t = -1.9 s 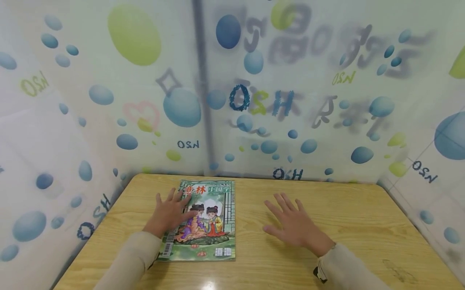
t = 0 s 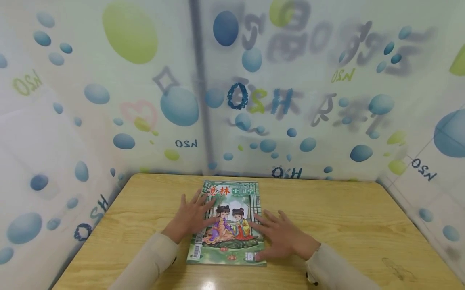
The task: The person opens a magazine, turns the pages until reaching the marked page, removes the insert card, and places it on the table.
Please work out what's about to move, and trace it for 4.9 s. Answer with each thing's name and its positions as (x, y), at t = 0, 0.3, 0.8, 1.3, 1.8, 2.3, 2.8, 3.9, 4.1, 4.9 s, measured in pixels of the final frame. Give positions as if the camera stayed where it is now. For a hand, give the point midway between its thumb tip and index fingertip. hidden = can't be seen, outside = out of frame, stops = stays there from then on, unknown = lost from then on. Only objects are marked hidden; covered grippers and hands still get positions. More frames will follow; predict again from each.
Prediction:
illustrated magazine: (229, 221) (234, 220) (241, 222) (244, 222) stops
left hand: (212, 209) (215, 214) (222, 216) (223, 218) (232, 226) (249, 252) (249, 252) (251, 235) (250, 228) (238, 228)

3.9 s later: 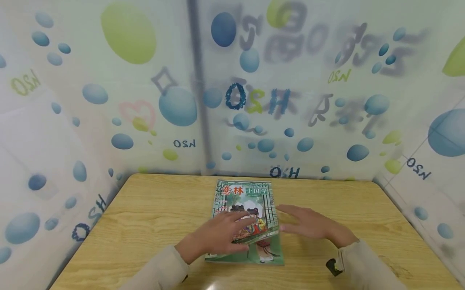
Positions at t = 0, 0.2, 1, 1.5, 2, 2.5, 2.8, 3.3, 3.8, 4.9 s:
illustrated magazine: (243, 221) (243, 221) (243, 221) (243, 220) (242, 220) (238, 219) (234, 219) (227, 218) (226, 218) (223, 219)
left hand: (249, 233) (248, 227) (236, 227) (232, 220) (231, 223) (223, 220) (220, 220) (218, 220) (219, 222) (216, 225)
right hand: (275, 216) (281, 211) (267, 243) (267, 243) (267, 243) stops

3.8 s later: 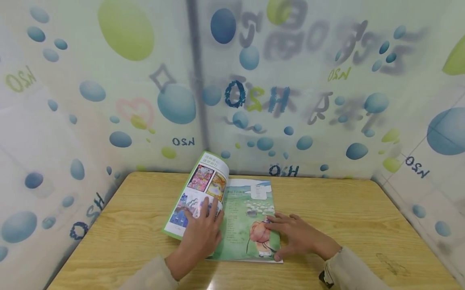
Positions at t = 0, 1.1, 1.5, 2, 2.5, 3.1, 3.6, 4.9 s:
left hand: (218, 221) (216, 224) (219, 226) (222, 233) (221, 233) (219, 228) (221, 220) (218, 230)
right hand: (264, 240) (263, 239) (262, 236) (260, 232) (264, 228) (271, 224) (269, 219) unknown

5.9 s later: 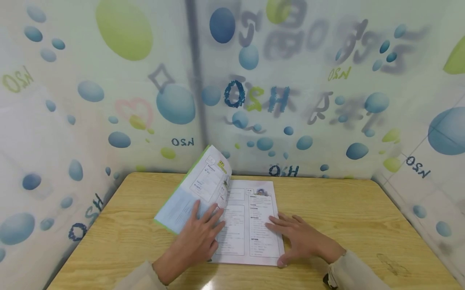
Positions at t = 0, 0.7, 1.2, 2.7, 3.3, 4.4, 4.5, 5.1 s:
left hand: (217, 231) (216, 234) (215, 234) (223, 247) (222, 244) (227, 225) (227, 225) (226, 230)

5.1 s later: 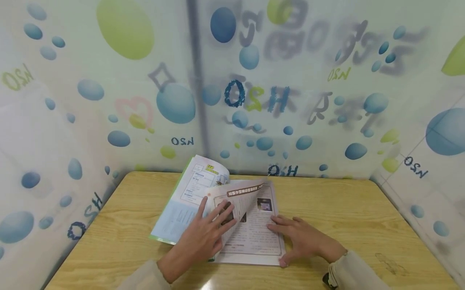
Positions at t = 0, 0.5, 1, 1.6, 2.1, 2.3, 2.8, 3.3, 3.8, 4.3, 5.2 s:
left hand: (226, 229) (225, 232) (220, 230) (218, 229) (218, 232) (218, 232) (216, 231) (221, 234) (224, 242) (223, 240) (227, 223)
right hand: (269, 244) (269, 244) (269, 244) (269, 244) (270, 245) (271, 245) (270, 245) (268, 243) (266, 237) (268, 230) (276, 220)

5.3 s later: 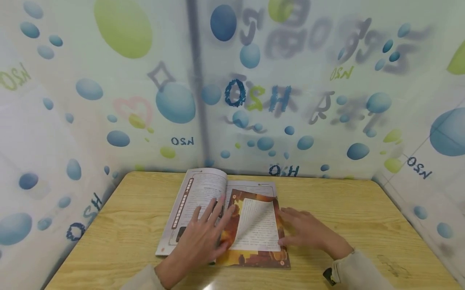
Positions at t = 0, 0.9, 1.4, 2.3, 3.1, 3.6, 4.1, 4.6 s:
left hand: (229, 225) (227, 232) (221, 231) (217, 231) (221, 233) (225, 239) (227, 247) (227, 243)

